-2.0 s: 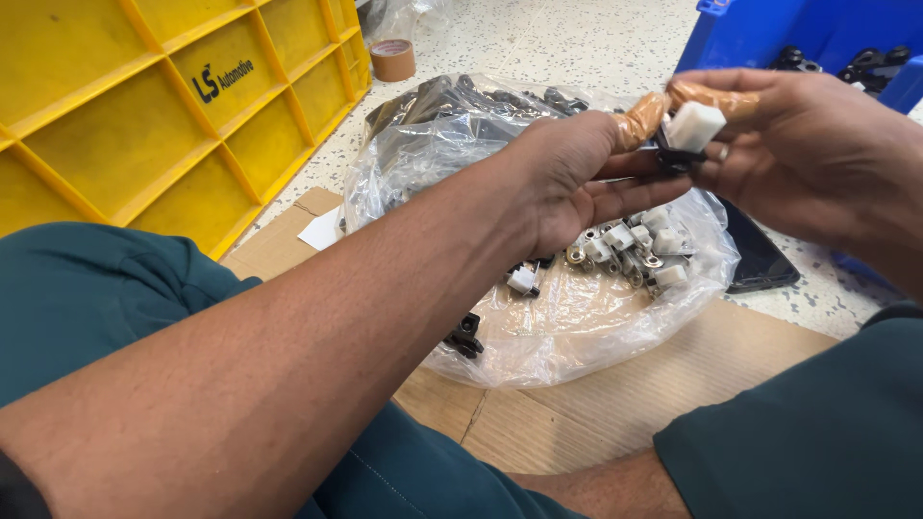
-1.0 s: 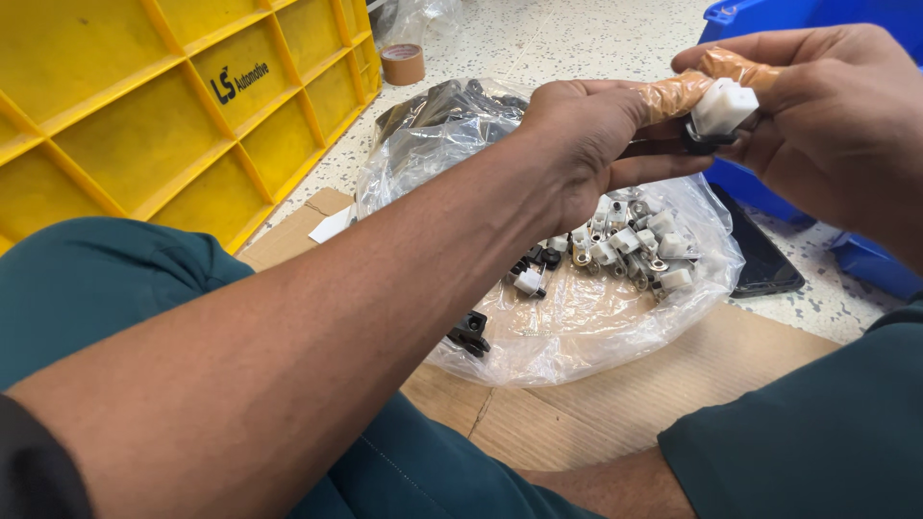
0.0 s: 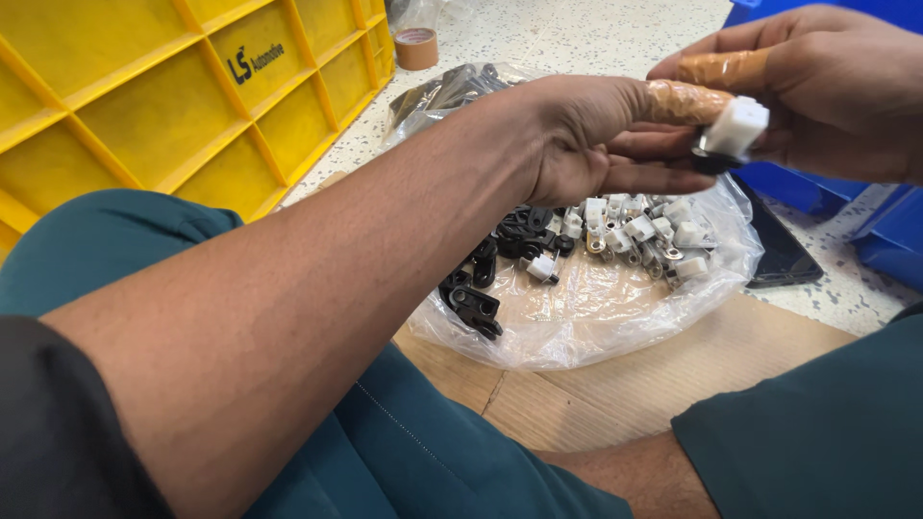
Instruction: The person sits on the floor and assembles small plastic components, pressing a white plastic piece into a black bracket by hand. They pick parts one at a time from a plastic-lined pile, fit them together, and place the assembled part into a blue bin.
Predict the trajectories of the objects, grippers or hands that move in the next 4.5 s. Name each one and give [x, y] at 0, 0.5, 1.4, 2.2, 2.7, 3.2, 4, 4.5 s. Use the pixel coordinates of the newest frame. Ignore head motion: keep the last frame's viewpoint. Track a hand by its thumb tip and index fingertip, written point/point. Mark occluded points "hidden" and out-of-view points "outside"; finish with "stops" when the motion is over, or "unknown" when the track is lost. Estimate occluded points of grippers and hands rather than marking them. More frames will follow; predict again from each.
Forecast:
white plastic piece in black bracket: [730, 134] [671, 100] [699, 121] outside hidden hidden hidden hidden
white plastic piece with metal tab: [542, 268] [542, 268] [542, 268] [542, 268] [543, 269] [542, 295] [691, 114] [699, 109]
black plastic bracket: hidden hidden hidden hidden hidden [518, 62] [635, 167] [651, 96]
left hand: [712, 104]/[702, 123] [668, 126]/[655, 103] [696, 118]/[720, 133] [608, 124]/[580, 117] [519, 251]/[536, 230] [506, 44]/[523, 60] [630, 147]/[637, 167] [650, 130]/[656, 114]
right hand: [691, 72]/[649, 102] [739, 95]/[693, 120] [732, 100]/[712, 101] [790, 40]/[744, 39] [550, 269]/[557, 236] [540, 319]/[535, 284] [697, 146]/[691, 128] [702, 132]/[696, 116]

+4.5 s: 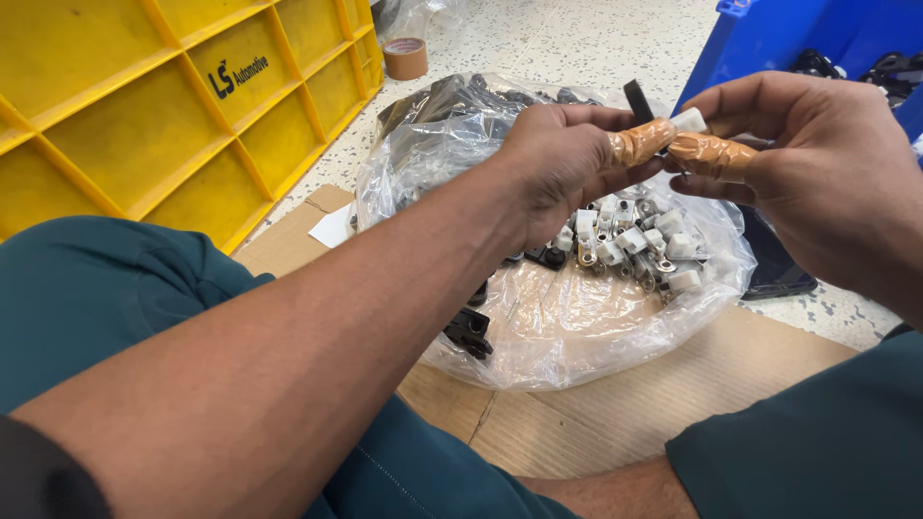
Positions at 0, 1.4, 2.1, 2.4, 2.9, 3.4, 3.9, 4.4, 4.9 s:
white plastic piece with metal tab: [688, 124] [680, 81] [680, 124] [725, 116] [744, 130] [722, 164] [629, 111] [664, 121] [679, 135]
black plastic bracket: [640, 107] [666, 127] [678, 153] [698, 143] [722, 157] [697, 188] [673, 137] [700, 160] [710, 179]
left hand: [640, 141]/[646, 124] [637, 124]/[662, 82] [657, 117]/[672, 128] [672, 99]/[681, 111] [718, 103]/[724, 124] [703, 132]/[701, 151] [657, 133]/[651, 128] [665, 146]/[685, 161] [676, 151]/[692, 158]
right hand: [692, 143]/[686, 127] [715, 117]/[688, 117] [720, 93]/[682, 111] [743, 100]/[698, 92] [746, 64]/[700, 77] [704, 98]/[666, 111] [712, 95]/[673, 125] [713, 122]/[690, 130] [701, 118]/[672, 121]

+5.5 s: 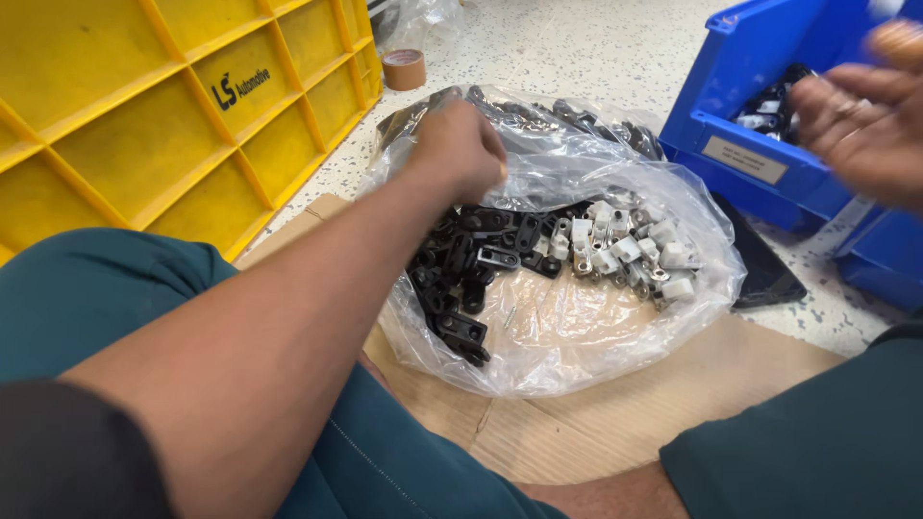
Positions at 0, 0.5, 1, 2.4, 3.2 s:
white plastic piece with metal tab: hidden [627, 259] [692, 140] [688, 154] [689, 110]
black plastic bracket: hidden hidden [581, 167] [690, 110] [649, 144]
left hand: [510, 175]/[510, 167] [507, 253]/[515, 249] [572, 150]/[581, 165] [645, 114]/[670, 94] [638, 140]/[645, 121]
right hand: [826, 62]/[792, 70] [633, 284]/[615, 249] [700, 160]/[680, 142] [714, 132]/[669, 138] [710, 135]/[691, 109]

